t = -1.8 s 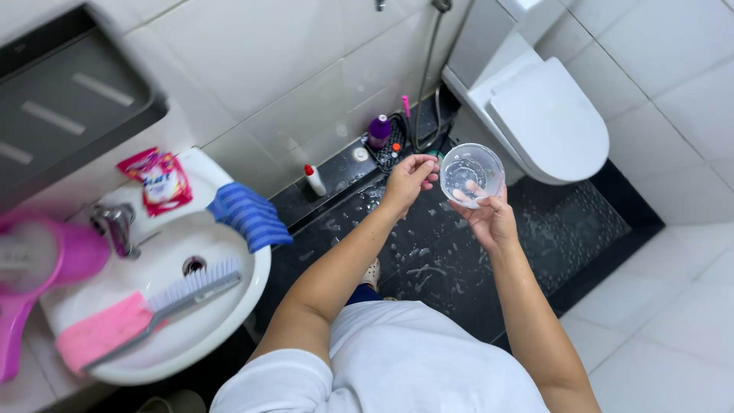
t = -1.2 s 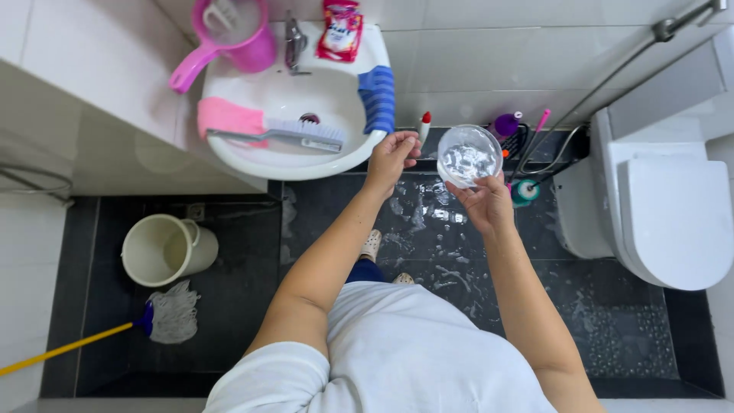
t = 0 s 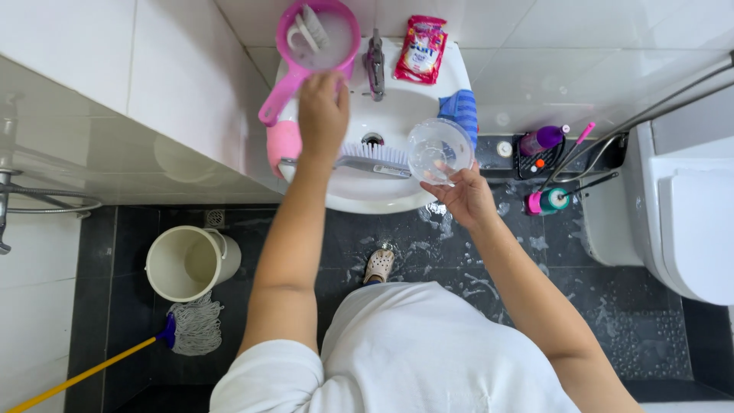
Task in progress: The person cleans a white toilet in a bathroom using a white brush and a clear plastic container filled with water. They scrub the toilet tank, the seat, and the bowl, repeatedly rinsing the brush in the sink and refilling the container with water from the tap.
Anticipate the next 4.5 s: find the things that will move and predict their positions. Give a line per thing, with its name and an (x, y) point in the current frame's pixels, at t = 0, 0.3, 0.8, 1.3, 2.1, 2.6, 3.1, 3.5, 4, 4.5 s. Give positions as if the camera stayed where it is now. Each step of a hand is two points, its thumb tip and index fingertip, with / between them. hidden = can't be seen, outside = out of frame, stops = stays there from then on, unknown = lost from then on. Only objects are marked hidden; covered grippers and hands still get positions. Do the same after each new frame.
clear plastic container: (439, 150) (405, 126) (411, 118) (479, 125) (474, 143) (482, 130) (509, 148) (636, 189) outside outside
white scrub brush with loop handle: (307, 30) (307, 30) (325, 16) (410, 103) (424, 140) (429, 116) (460, 120) (626, 128) outside outside
left hand: (342, 84)/(339, 75) (293, 39)/(291, 29) (313, 20)/(305, 3) (387, 106)/(393, 92) (426, 132)/(416, 132) (420, 122)/(411, 122) (460, 133)/(453, 121) (616, 143)/(624, 128) outside outside
right hand: (456, 178)/(457, 151) (423, 153)/(425, 121) (427, 145)/(431, 115) (487, 155)/(493, 130) (487, 162)/(506, 138) (490, 154)/(508, 131) (519, 172)/(531, 148) (638, 210)/(652, 198) outside outside

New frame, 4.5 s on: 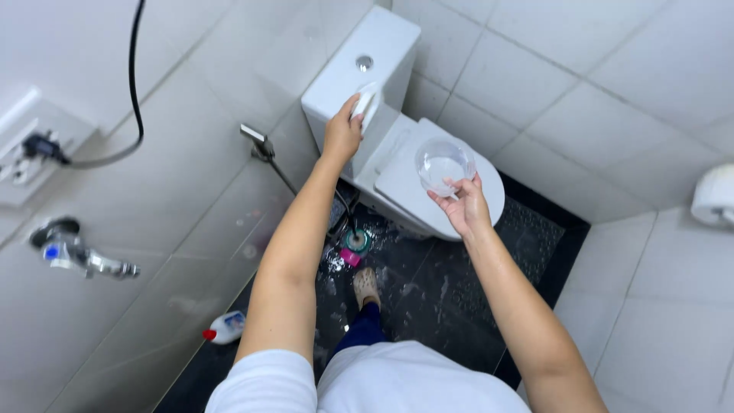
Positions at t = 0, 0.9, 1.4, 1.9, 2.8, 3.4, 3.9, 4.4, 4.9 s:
clear plastic container: (445, 166) (384, 54) (418, 37) (422, 23) (434, 10) (399, 47) (369, 69) (380, 73) (422, 81)
white scrub brush with loop handle: (366, 107) (349, 73) (362, 48) (389, 31) (393, 13) (339, 56) (337, 89) (315, 89) (371, 93)
left hand: (362, 116)/(360, 96) (347, 76)/(342, 67) (361, 50)/(357, 40) (391, 30)/(386, 20) (392, 14)/(387, 9) (342, 55)/(334, 51) (343, 85)/(337, 79) (321, 90)/(315, 82) (365, 87)/(364, 91)
right hand: (456, 184)/(469, 164) (394, 58)/(407, 45) (425, 42)/(437, 30) (431, 24)/(443, 16) (442, 10)/(455, 4) (408, 47)/(418, 40) (377, 70)/(395, 61) (385, 80)/(409, 64) (430, 82)/(446, 80)

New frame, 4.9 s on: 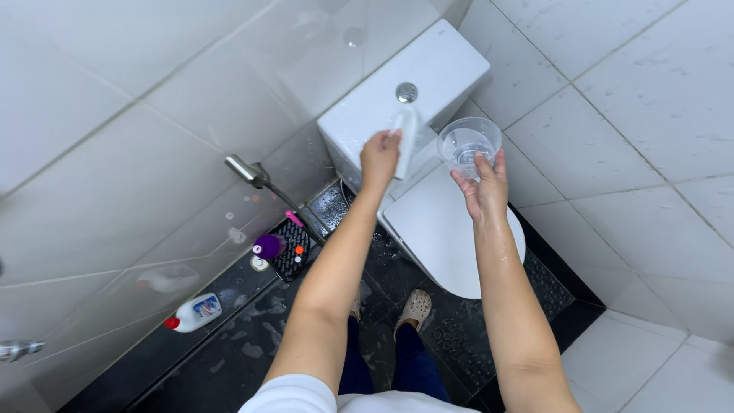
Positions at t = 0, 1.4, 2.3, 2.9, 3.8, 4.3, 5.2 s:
clear plastic container: (469, 146) (502, 67) (519, 79) (484, 143) (401, 151) (379, 131) (449, 156)
white scrub brush with loop handle: (404, 141) (420, 48) (471, 55) (426, 142) (333, 143) (336, 156) (379, 171)
left hand: (399, 134)/(397, 135) (427, 53)/(419, 54) (477, 62)/(470, 59) (420, 148)/(414, 138) (320, 146)/(327, 137) (324, 162)/(329, 152) (398, 190)/(396, 177)
right hand: (478, 155)/(500, 149) (513, 76)/(534, 65) (529, 87)/(551, 80) (501, 154)/(511, 135) (412, 164)/(435, 140) (387, 146)/(418, 118) (456, 171)/(481, 155)

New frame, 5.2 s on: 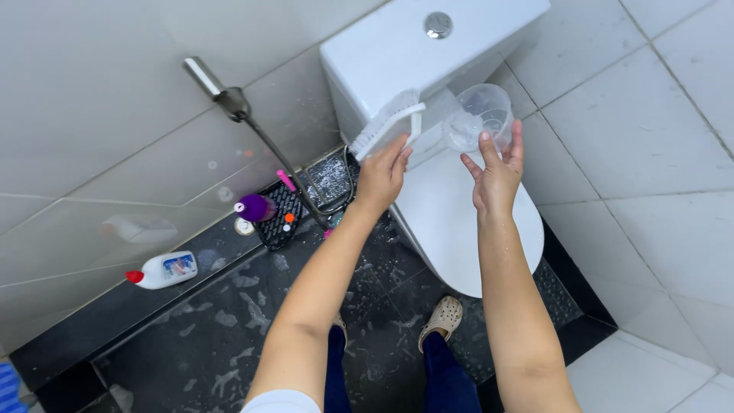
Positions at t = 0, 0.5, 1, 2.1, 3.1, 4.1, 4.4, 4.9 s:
clear plastic container: (478, 118) (509, 67) (531, 84) (548, 95) (478, 138) (424, 177) (419, 224) (355, 331)
white scrub brush with loop handle: (388, 125) (409, 131) (465, 84) (518, 35) (419, 130) (346, 176) (334, 209) (233, 378)
left hand: (408, 152)/(408, 136) (430, 146)/(431, 133) (482, 106)/(485, 92) (535, 57)/(540, 43) (435, 147)/(439, 135) (364, 185)/(365, 178) (346, 233)/(347, 217) outside/(247, 397)
right hand: (485, 136)/(518, 122) (482, 97)/(529, 55) (533, 103)/(567, 90) (557, 111)/(576, 105) (484, 151)/(506, 143) (433, 195)/(458, 187) (432, 245)/(458, 232) (382, 359)/(402, 318)

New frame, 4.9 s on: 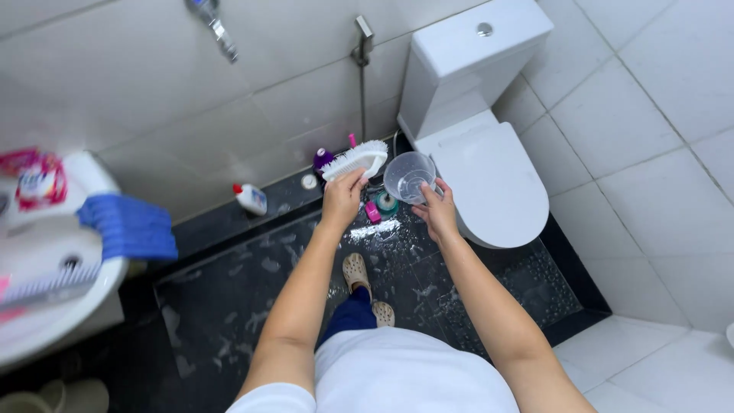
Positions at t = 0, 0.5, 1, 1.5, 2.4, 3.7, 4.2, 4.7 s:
clear plastic container: (409, 177) (305, 216) (125, 272) (68, 262) (45, 246) (66, 252) (58, 252) (40, 265)
white scrub brush with loop handle: (356, 162) (254, 223) (50, 306) (34, 310) (81, 301) stops
left hand: (364, 179)/(362, 170) (264, 246)/(261, 235) (45, 335)/(39, 326) (11, 335)/(20, 324) (2, 271)/outside (53, 237)/(64, 236) (13, 243)/(17, 235) outside
right hand: (425, 184)/(436, 180) (321, 218)/(329, 207) (140, 269)/(161, 254) (74, 268)/(98, 252) (81, 238)/(90, 226) (8, 196)/(22, 191) (82, 236)/(92, 237) (50, 245)/(54, 247)

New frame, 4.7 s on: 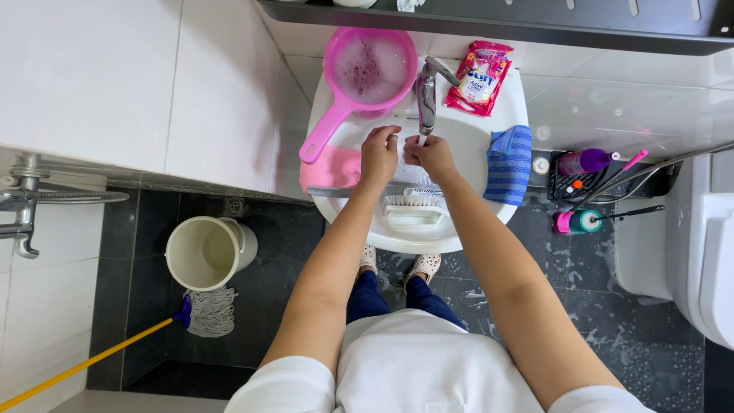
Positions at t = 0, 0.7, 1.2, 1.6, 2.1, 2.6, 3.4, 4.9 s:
clear plastic container: (407, 164) (421, 165) (412, 160) (411, 162) (417, 162) (422, 163) (423, 171) (418, 168)
left hand: (394, 137)/(398, 128) (427, 138)/(433, 136) (388, 152)/(389, 138) (388, 152)/(391, 142) (394, 156)/(396, 143) (404, 152)/(407, 142) (410, 160)/(415, 150) (405, 159)/(409, 149)
right hand: (409, 144)/(408, 146) (433, 161)/(436, 150) (434, 155)/(435, 155) (435, 162)/(440, 152) (439, 168)/(439, 149) (447, 161)/(446, 156) (448, 167)/(444, 158) (445, 142)/(442, 136)

